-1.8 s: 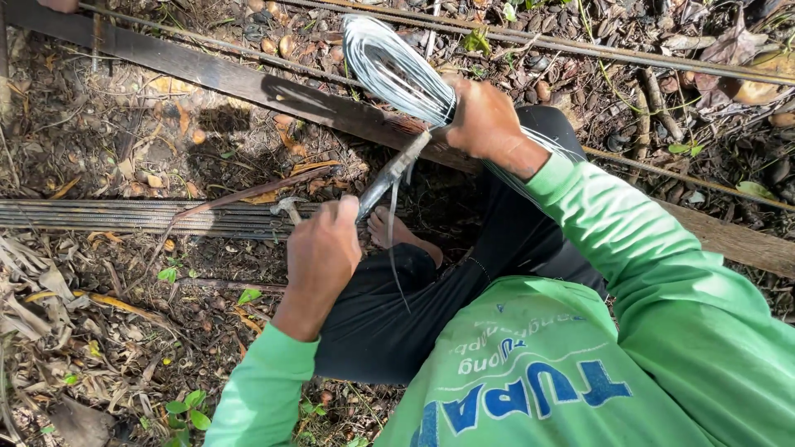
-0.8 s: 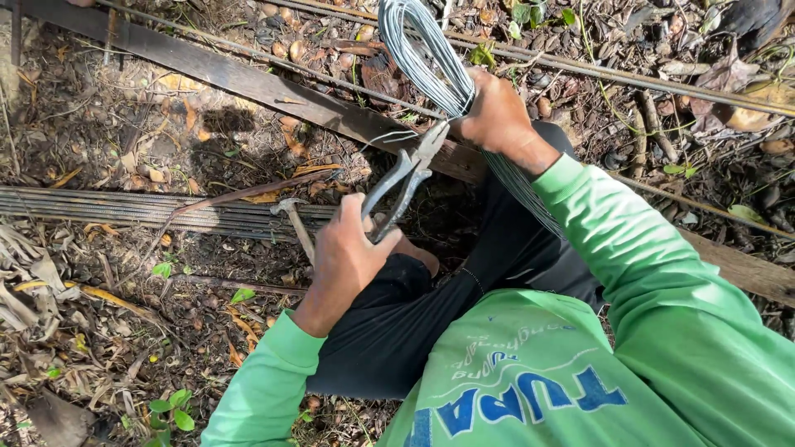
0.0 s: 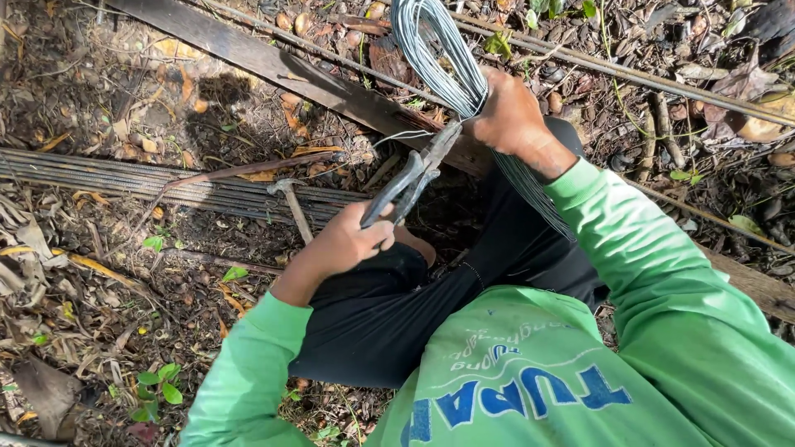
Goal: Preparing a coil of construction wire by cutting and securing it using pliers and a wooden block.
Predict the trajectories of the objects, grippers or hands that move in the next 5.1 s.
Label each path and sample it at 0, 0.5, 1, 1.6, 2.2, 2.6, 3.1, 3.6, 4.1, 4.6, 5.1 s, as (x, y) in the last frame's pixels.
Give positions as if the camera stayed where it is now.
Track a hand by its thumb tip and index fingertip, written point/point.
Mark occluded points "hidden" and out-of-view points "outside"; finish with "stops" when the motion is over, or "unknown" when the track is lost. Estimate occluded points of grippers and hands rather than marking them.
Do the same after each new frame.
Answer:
coil of galvanized wire: (470, 99) (462, 101) (456, 91) (461, 88) (453, 104) (456, 101) (459, 112) (505, 91) (483, 101) (473, 109) (468, 120)
pliers with dark handles: (416, 174) (412, 175) (400, 166) (409, 175) (411, 188) (405, 174) (416, 200) (432, 216) (444, 185) (428, 183) (426, 193)
left hand: (392, 234)/(406, 227) (386, 239)/(381, 224) (386, 227)/(354, 187) (378, 233)/(390, 203) (398, 232)/(408, 215) (392, 230)/(371, 196) (398, 252)/(409, 221) (397, 271)/(431, 223) (421, 245)/(432, 206) (399, 238)/(426, 198) (408, 238)/(423, 207)
right hand: (479, 124)/(468, 79) (475, 129)/(466, 76) (457, 114)/(453, 66) (456, 109)/(451, 81) (467, 127)/(446, 73) (464, 127)/(453, 72) (456, 138)/(445, 104) (484, 117)/(476, 81) (471, 119)/(465, 70) (467, 133)/(459, 87) (461, 144)/(454, 85)

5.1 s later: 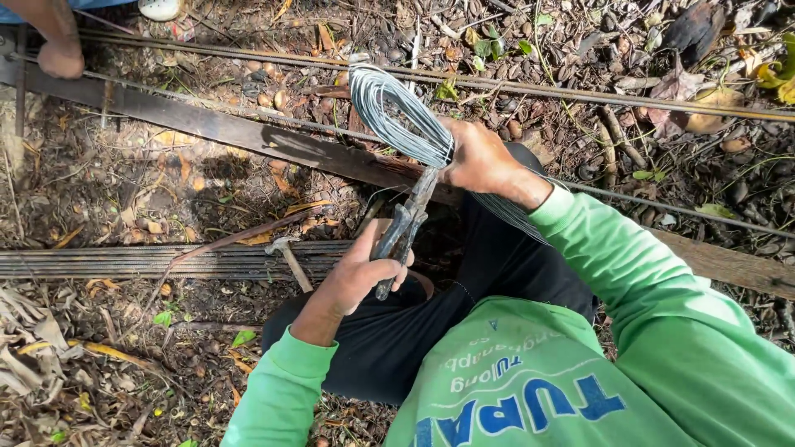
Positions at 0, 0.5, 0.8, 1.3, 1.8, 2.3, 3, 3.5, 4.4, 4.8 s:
coil of galvanized wire: (440, 149) (444, 128) (442, 123) (441, 127) (435, 158) (439, 172) (445, 176) (441, 178) (465, 171) (476, 145)
pliers with dark handles: (409, 221) (400, 181) (407, 190) (414, 234) (432, 243) (436, 260) (440, 263) (433, 258) (416, 224) (411, 209)
left hand: (396, 266)/(407, 235) (380, 215)/(362, 187) (404, 250)/(381, 201) (408, 288)/(421, 227) (419, 275)/(438, 233) (418, 289)/(456, 274) (412, 304)/(441, 286) (420, 287)/(451, 267) (409, 258)/(399, 241) (398, 249)/(398, 238)
right hand: (436, 172)/(423, 119) (451, 147)/(444, 98) (447, 140)/(436, 106) (448, 158)/(427, 125) (445, 184)/(426, 163) (446, 201)/(426, 175) (449, 206)/(428, 179) (442, 212)/(422, 176) (469, 194)/(460, 196) (473, 185)/(470, 176)

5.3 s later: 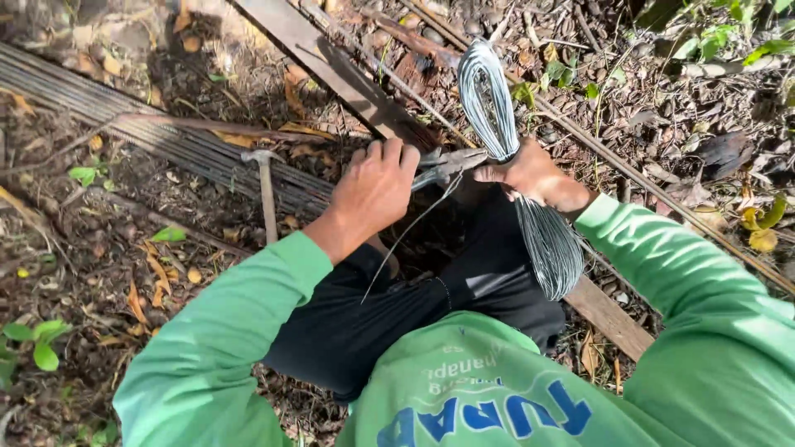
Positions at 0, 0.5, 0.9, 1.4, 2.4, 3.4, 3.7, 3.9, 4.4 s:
pliers with dark handles: (441, 168) (438, 192) (420, 190) (439, 202) (443, 166) (456, 204) (453, 196) (439, 165) (441, 181)
left hand: (405, 171)/(404, 155) (410, 244)/(414, 207) (387, 233)/(412, 204) (393, 228)/(426, 217) (416, 195)/(416, 158) (432, 226)/(464, 210) (435, 218)/(441, 198) (401, 176)/(407, 152) (395, 200)/(409, 158)
right hand: (482, 173)/(509, 162) (487, 168)/(483, 153) (483, 170)/(484, 158) (481, 182)/(477, 158) (490, 155)/(492, 112) (491, 178)/(480, 149) (484, 179)/(475, 148) (485, 171)/(476, 138) (479, 166)/(476, 138)

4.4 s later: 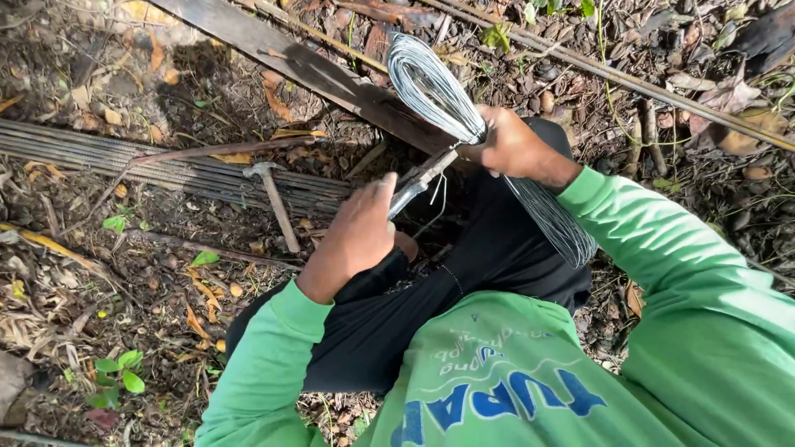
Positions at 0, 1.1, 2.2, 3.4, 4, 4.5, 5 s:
coil of galvanized wire: (475, 132) (472, 155) (449, 139) (332, 130) (448, 110) (449, 113) (440, 124)
pliers with dark handles: (420, 181) (434, 213) (235, 260) (284, 365) (379, 219) (376, 201) (376, 178)
left hand: (376, 212)/(381, 165) (400, 262)/(428, 239) (256, 243)/(217, 191) (333, 382)/(315, 345) (401, 262)/(404, 218) (393, 246)/(402, 210) (399, 215)/(398, 191)
right hand: (458, 155)/(451, 124) (460, 181)/(441, 156) (393, 97)/(406, 104) (314, 153)/(290, 120) (402, 119)/(423, 126) (406, 121)/(419, 131) (392, 136)/(399, 130)

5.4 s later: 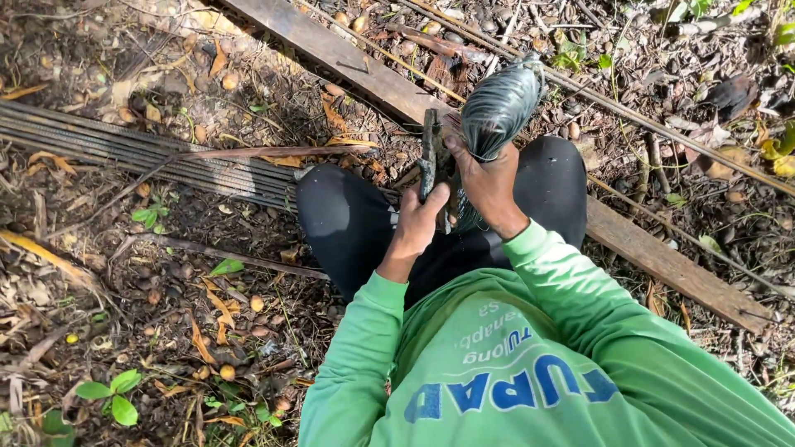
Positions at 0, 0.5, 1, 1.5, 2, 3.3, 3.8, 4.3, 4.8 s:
coil of galvanized wire: (491, 133) (475, 136) (491, 133) (489, 137) (460, 149) (485, 120) (534, 110) (497, 141) (491, 133)
pliers with dark handles: (431, 161) (430, 170) (380, 232) (400, 296) (375, 286) (375, 286) (375, 286) (375, 286) (392, 271)
left hand: (447, 189)/(452, 192) (446, 195)/(448, 191) (395, 261)/(402, 238) (386, 313)/(379, 281) (399, 171)/(395, 172) (417, 144)/(404, 153) (219, 189)/(234, 191) (293, 212)/(279, 198) (369, 298)/(364, 275)
right hand: (448, 140)/(453, 131) (442, 141)/(449, 130) (451, 132)/(467, 143) (449, 142)/(467, 144) (442, 167)/(441, 151) (457, 123)/(464, 122) (497, 136)/(502, 127) (479, 158)/(482, 146) (465, 146)/(476, 132)

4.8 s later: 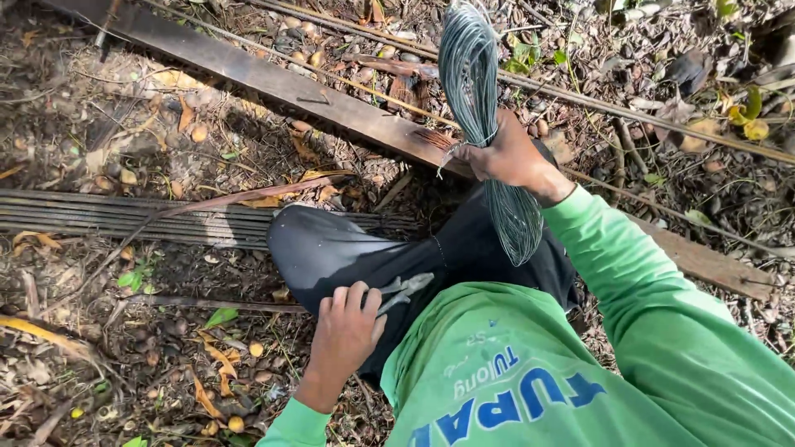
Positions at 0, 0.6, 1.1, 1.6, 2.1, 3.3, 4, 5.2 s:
coil of galvanized wire: (482, 134) (476, 152) (479, 152) (479, 155) (479, 144) (460, 160) (466, 185) (461, 186)
pliers with dark handles: (400, 292) (452, 244) (458, 224) (467, 215) (458, 188) (442, 255) (462, 261) (465, 257)
left hand: (384, 318)/(375, 295) (427, 295)/(440, 273) (418, 278)/(438, 242) (433, 267)/(435, 225) (411, 218)/(400, 187) (419, 303)/(437, 261) (421, 307)/(444, 284) (447, 297)/(451, 268)
right hand: (457, 151)/(466, 136) (455, 171)/(450, 151) (467, 173)/(450, 143) (470, 179)/(446, 135) (469, 162)/(455, 125) (457, 177)/(429, 142) (465, 207)/(431, 176) (453, 218)/(425, 185)

